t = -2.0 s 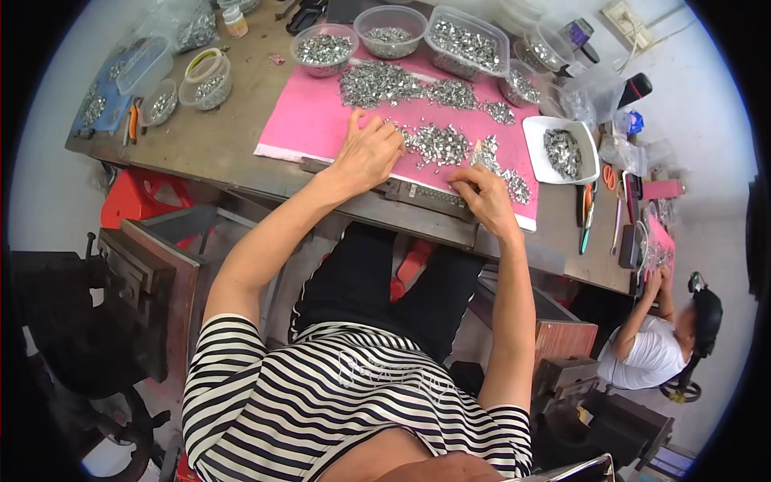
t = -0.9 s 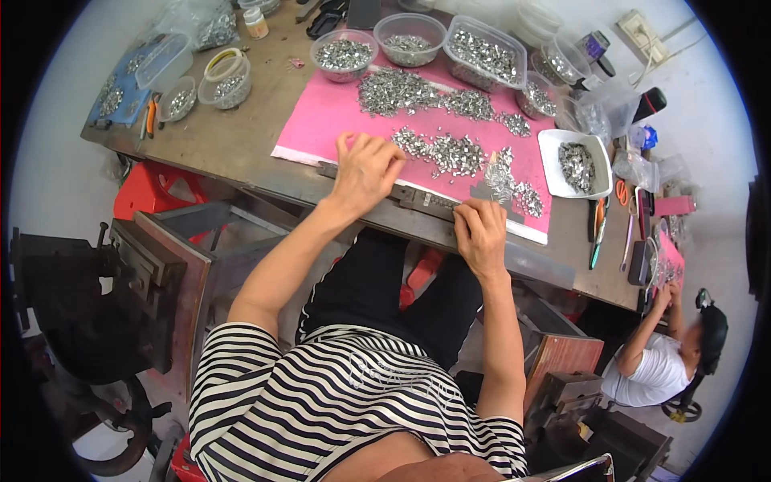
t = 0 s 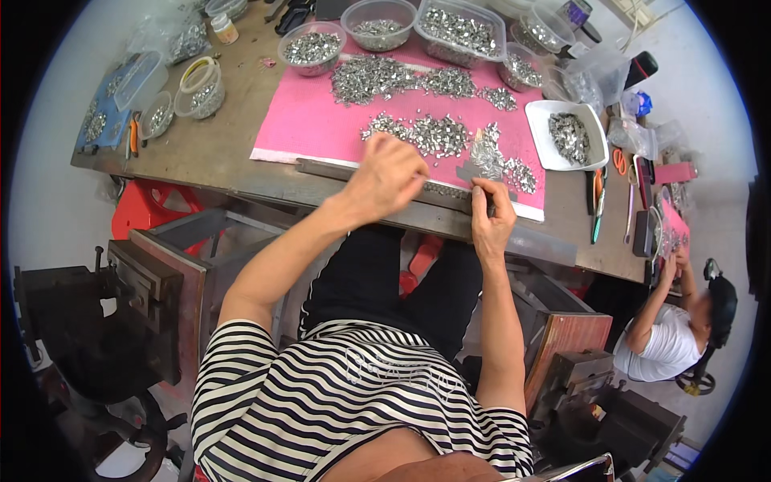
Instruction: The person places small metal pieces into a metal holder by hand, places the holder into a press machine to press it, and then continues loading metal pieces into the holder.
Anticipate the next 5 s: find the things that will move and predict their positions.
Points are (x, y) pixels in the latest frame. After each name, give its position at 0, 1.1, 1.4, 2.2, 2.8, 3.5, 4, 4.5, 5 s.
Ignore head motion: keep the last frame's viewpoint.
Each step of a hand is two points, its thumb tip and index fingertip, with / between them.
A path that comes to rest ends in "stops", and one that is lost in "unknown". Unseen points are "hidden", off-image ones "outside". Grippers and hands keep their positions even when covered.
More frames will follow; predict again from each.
left hand: (422, 178)/(419, 174) (425, 189)/(423, 170) (395, 200)/(384, 185) (412, 190)/(412, 170) (427, 183)/(425, 148) (416, 151)/(419, 146) stops
right hand: (477, 187)/(476, 181) (467, 195)/(471, 184) (456, 213)/(469, 198) (463, 181)/(467, 170) (444, 165)/(443, 155) (449, 175)/(455, 168) (453, 167)/(458, 165) stops

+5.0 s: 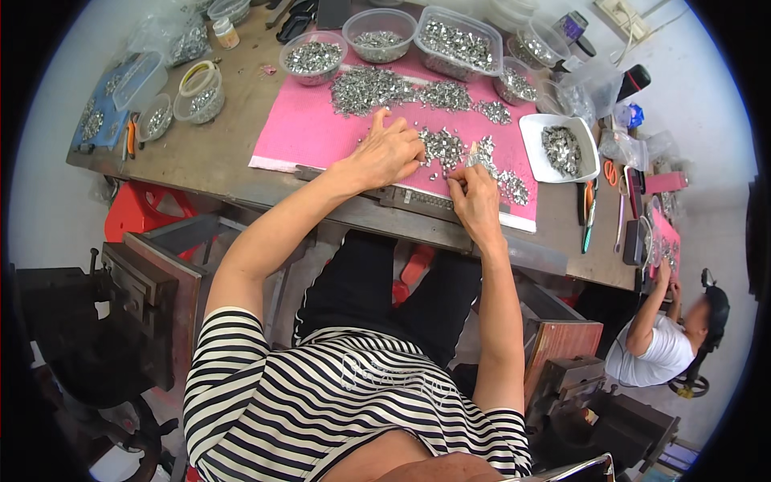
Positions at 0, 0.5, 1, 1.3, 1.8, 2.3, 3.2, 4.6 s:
long hinged metal holder: (416, 200) (421, 206) (423, 205) (426, 205) (420, 206) (424, 206) (428, 207) (435, 210)
left hand: (415, 165)/(414, 159) (413, 200)/(413, 191) (413, 200)/(414, 190) (425, 199)/(419, 186) (418, 199)/(414, 185) (415, 203)/(415, 190) (419, 203)/(416, 190) (429, 198)/(426, 192)
right hand: (450, 182)/(455, 179) (429, 199)/(433, 195) (439, 185)/(440, 178) (436, 177)/(441, 175) (431, 196)/(433, 191) (434, 179)/(441, 179) (436, 174)/(440, 172) (447, 199)/(450, 198)

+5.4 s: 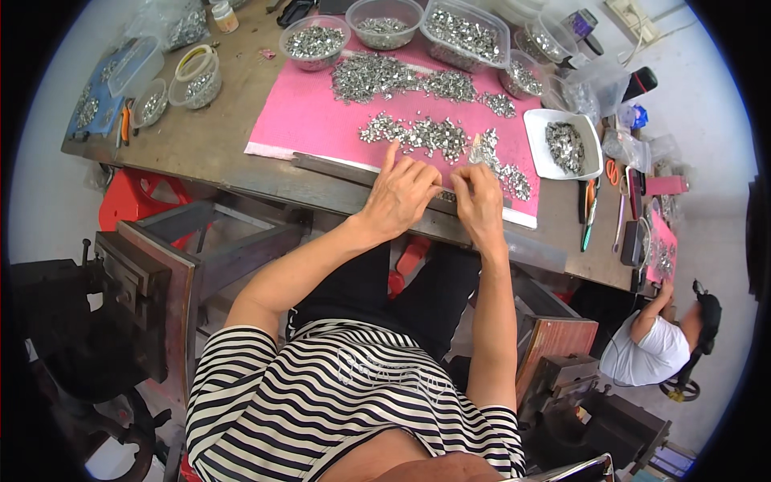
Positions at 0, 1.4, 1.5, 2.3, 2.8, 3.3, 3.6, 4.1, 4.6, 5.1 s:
long hinged metal holder: (438, 202) (424, 196) (424, 196) (445, 203) (444, 204) (426, 197) (421, 196) (446, 206) stops
left hand: (437, 189)/(434, 182) (427, 154)/(426, 149) (428, 156)/(426, 150) (445, 198)/(448, 187) (441, 187)/(448, 179) (401, 178)/(405, 170) (328, 176)/(320, 153) (409, 215)/(421, 188) (429, 202)/(438, 184) (429, 211)/(443, 189)
right hand: (452, 179)/(456, 177) (451, 169)/(458, 170) (458, 177)/(462, 176) (465, 195)/(467, 188) (463, 164)/(467, 164) (462, 200)/(463, 196) (460, 200)/(468, 192) (495, 192)/(498, 188) (477, 213)/(475, 210) (523, 137)/(521, 131)

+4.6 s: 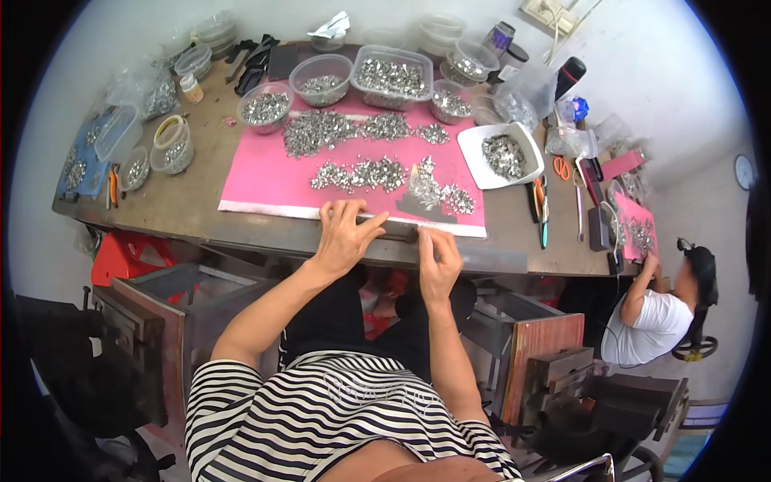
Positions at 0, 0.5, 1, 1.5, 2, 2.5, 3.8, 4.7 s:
long hinged metal holder: (395, 231) (391, 234) (389, 235) (388, 232) (389, 234) (389, 234) (377, 233) (374, 232)
left hand: (380, 232)/(384, 214) (382, 241)/(388, 218) (382, 242)/(384, 218) (382, 241)/(381, 211) (382, 240)/(382, 211) (382, 239)/(383, 211) (385, 191)/(384, 187) (368, 204)/(367, 201)
right hand: (424, 233)/(423, 231) (459, 156)/(457, 152) (432, 165)/(433, 165) (394, 206)/(393, 201) (413, 229)/(414, 225) (412, 235)/(413, 228) (406, 201)/(408, 196) (407, 233)/(408, 229)

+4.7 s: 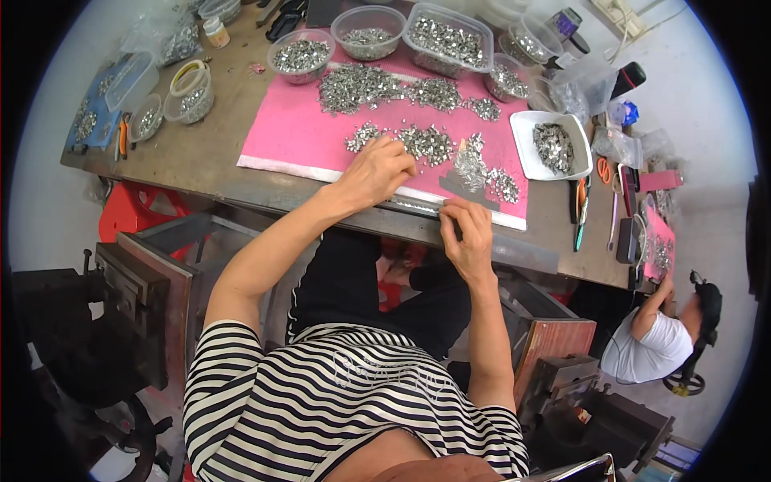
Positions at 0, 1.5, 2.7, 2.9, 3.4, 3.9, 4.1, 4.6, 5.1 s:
long hinged metal holder: (411, 206) (431, 210) stops
left hand: (408, 175)/(407, 172) (432, 203)/(430, 197) (413, 215)/(424, 190) (413, 214)/(426, 190) (416, 215)/(426, 191) (415, 215)/(425, 191) (417, 216)/(426, 190) (461, 184)/(464, 178) (458, 184)/(456, 179)
right hand: (446, 214)/(449, 210) (443, 210)/(450, 199) (445, 192)/(448, 191) (440, 207)/(443, 205) (437, 208)/(442, 206) (437, 209)/(440, 206) (437, 212)/(438, 205) (491, 203)/(492, 197) (479, 203)/(481, 196)

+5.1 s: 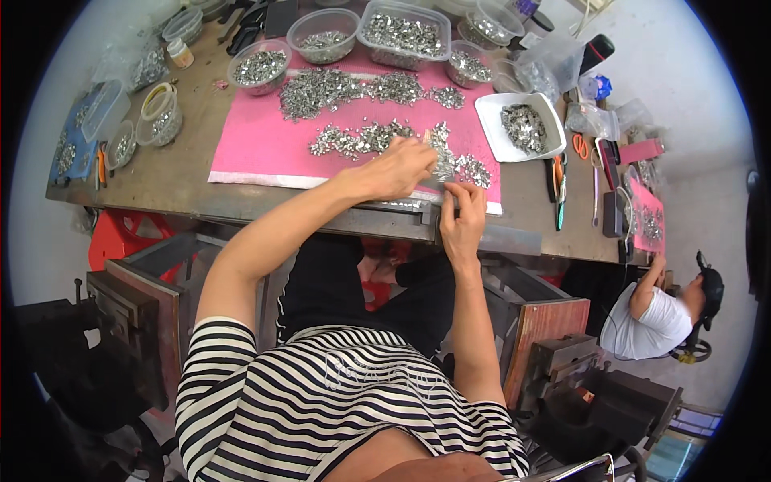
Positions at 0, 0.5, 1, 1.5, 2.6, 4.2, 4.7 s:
left hand: (425, 176)/(423, 171) (385, 183)/(385, 177) (393, 199)/(391, 193) (396, 202)/(395, 197) (394, 212)/(396, 186) (395, 213)/(396, 186) unknown
right hand: (449, 192)/(450, 185) (451, 177)/(450, 171) (436, 177)/(443, 176) (437, 177)/(443, 173) (419, 200)/(420, 198) stops

